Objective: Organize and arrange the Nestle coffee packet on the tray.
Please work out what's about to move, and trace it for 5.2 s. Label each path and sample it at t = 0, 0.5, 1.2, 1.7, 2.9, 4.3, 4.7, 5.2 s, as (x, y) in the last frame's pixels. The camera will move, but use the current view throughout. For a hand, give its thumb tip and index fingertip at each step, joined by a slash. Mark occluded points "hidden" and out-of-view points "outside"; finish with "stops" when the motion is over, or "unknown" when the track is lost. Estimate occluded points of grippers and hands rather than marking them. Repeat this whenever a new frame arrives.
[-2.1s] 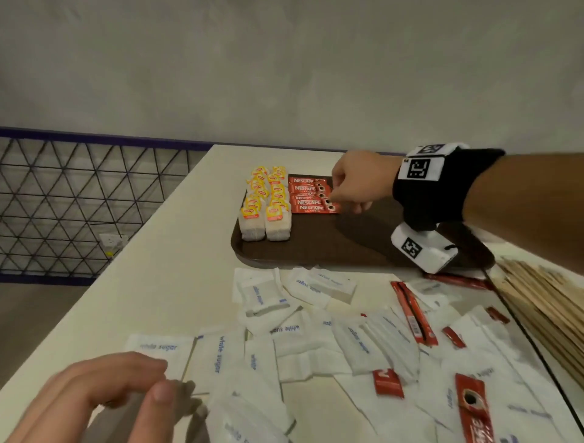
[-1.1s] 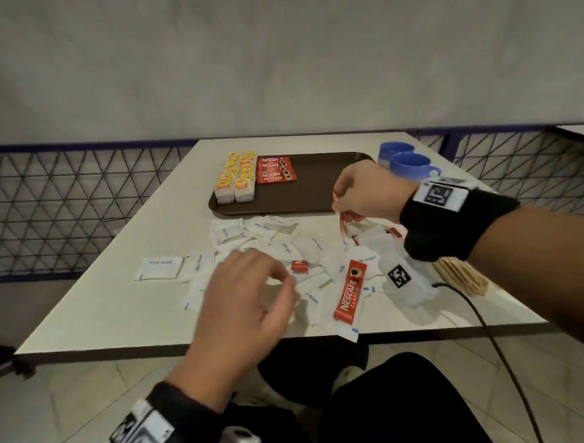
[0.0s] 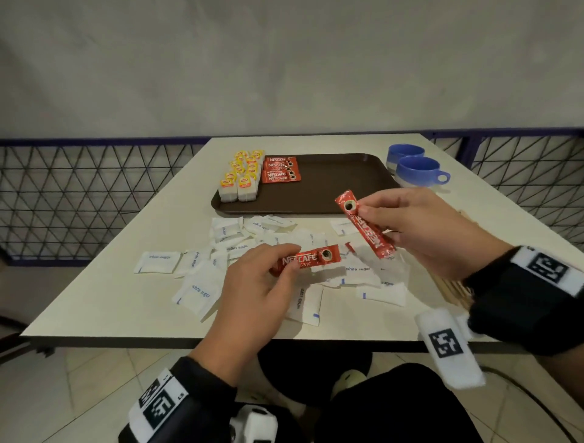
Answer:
red Nescafe coffee sachet: (308, 259) (300, 275) (312, 274) (319, 267) (313, 271) (314, 268) (311, 269) (298, 219)
red Nescafe coffee sachet: (365, 225) (317, 275) (320, 263) (328, 257) (315, 264) (315, 276) (313, 262) (299, 211)
left hand: (297, 261)/(302, 245) (304, 275)/(303, 254) (286, 253)/(293, 259) (299, 270)/(300, 258) (297, 268)/(298, 250) (295, 266)/(297, 251) (289, 269)/(292, 252) (233, 265)/(232, 243)
right hand: (359, 209)/(347, 214) (311, 263)/(302, 263) (333, 268)/(324, 258) (352, 250)/(344, 243) (325, 264)/(317, 256) (334, 265)/(331, 257) (326, 269)/(323, 253) (292, 218)/(295, 218)

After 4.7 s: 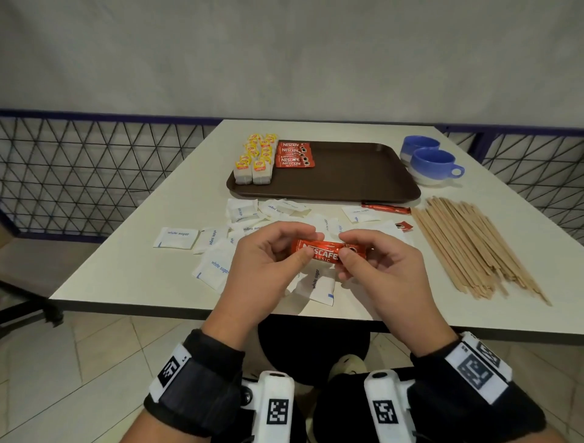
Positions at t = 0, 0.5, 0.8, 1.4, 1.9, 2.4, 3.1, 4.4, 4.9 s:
red Nescafe coffee sachet: (327, 252) (313, 202) hidden hidden hidden hidden hidden (300, 175) (300, 175)
red Nescafe coffee sachet: (328, 246) (312, 194) hidden hidden hidden hidden hidden (301, 170) (301, 170)
left hand: (307, 251)/(311, 234) (255, 243)/(256, 221) unknown
right hand: (343, 253)/(341, 236) (313, 202)/(314, 202) unknown

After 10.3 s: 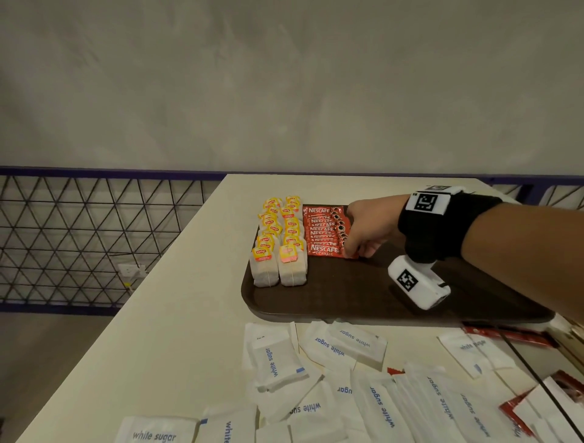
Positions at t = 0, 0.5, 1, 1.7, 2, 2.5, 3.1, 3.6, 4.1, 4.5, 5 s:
red Nescafe coffee sachet: (509, 336) (509, 336) (489, 327) (502, 366) (511, 344) outside outside outside outside outside outside
red Nescafe coffee sachet: (540, 400) (540, 400) (540, 400) (529, 398) (556, 386) outside outside outside outside outside outside

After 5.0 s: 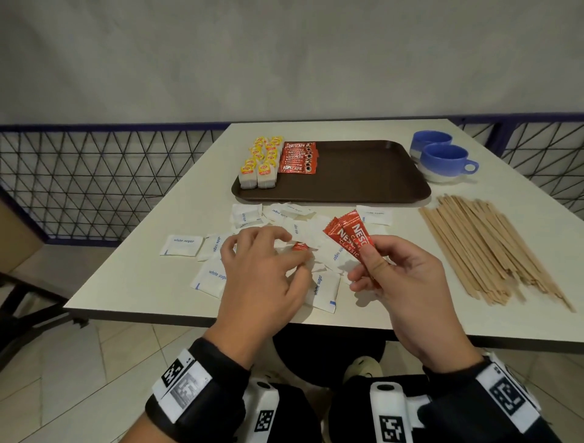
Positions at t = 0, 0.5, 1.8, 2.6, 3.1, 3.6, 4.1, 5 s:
red Nescafe coffee sachet: (344, 239) (344, 236) (336, 250) (330, 261) (331, 261) (332, 260) (329, 266) (328, 272)
red Nescafe coffee sachet: (360, 237) (353, 238) (341, 249) (334, 253) (349, 240) (342, 255) (342, 255) (336, 266)
red Nescafe coffee sachet: (300, 247) (296, 243) (316, 248) (329, 275) (330, 279) (324, 277) (327, 280) (321, 280)
left hand: (300, 263)/(310, 261) (308, 244)/(285, 255) (303, 247)/(308, 235) (316, 253)/(319, 234) (317, 253)/(319, 234) (316, 256)/(313, 232) (317, 263)/(316, 250) (314, 259)/(314, 240)
right hand: (367, 247)/(357, 242) (360, 249)/(357, 246) (344, 260)/(339, 256) (339, 263)/(329, 253) (359, 249)/(342, 249) (342, 266)/(332, 244) (341, 271)/(334, 251) (343, 268)/(328, 257)

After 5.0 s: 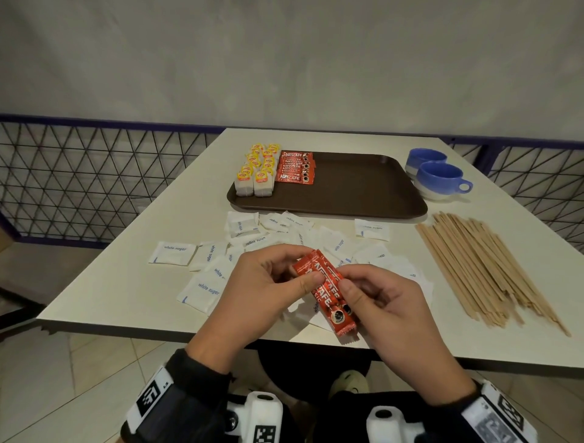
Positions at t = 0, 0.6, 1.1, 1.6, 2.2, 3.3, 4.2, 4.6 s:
red Nescafe coffee sachet: (330, 289) (324, 270) (298, 175) hidden hidden hidden hidden hidden
red Nescafe coffee sachet: (337, 282) (330, 265) (297, 169) hidden hidden hidden hidden hidden
red Nescafe coffee sachet: (324, 297) (316, 279) (296, 183) (307, 195) (313, 202) (313, 202) hidden hidden
left hand: (317, 274)/(316, 254) (310, 266)/(301, 258) (179, 247)/(182, 250) unknown
right hand: (346, 285)/(332, 273) (324, 292)/(322, 265) (300, 182)/(298, 180) unknown

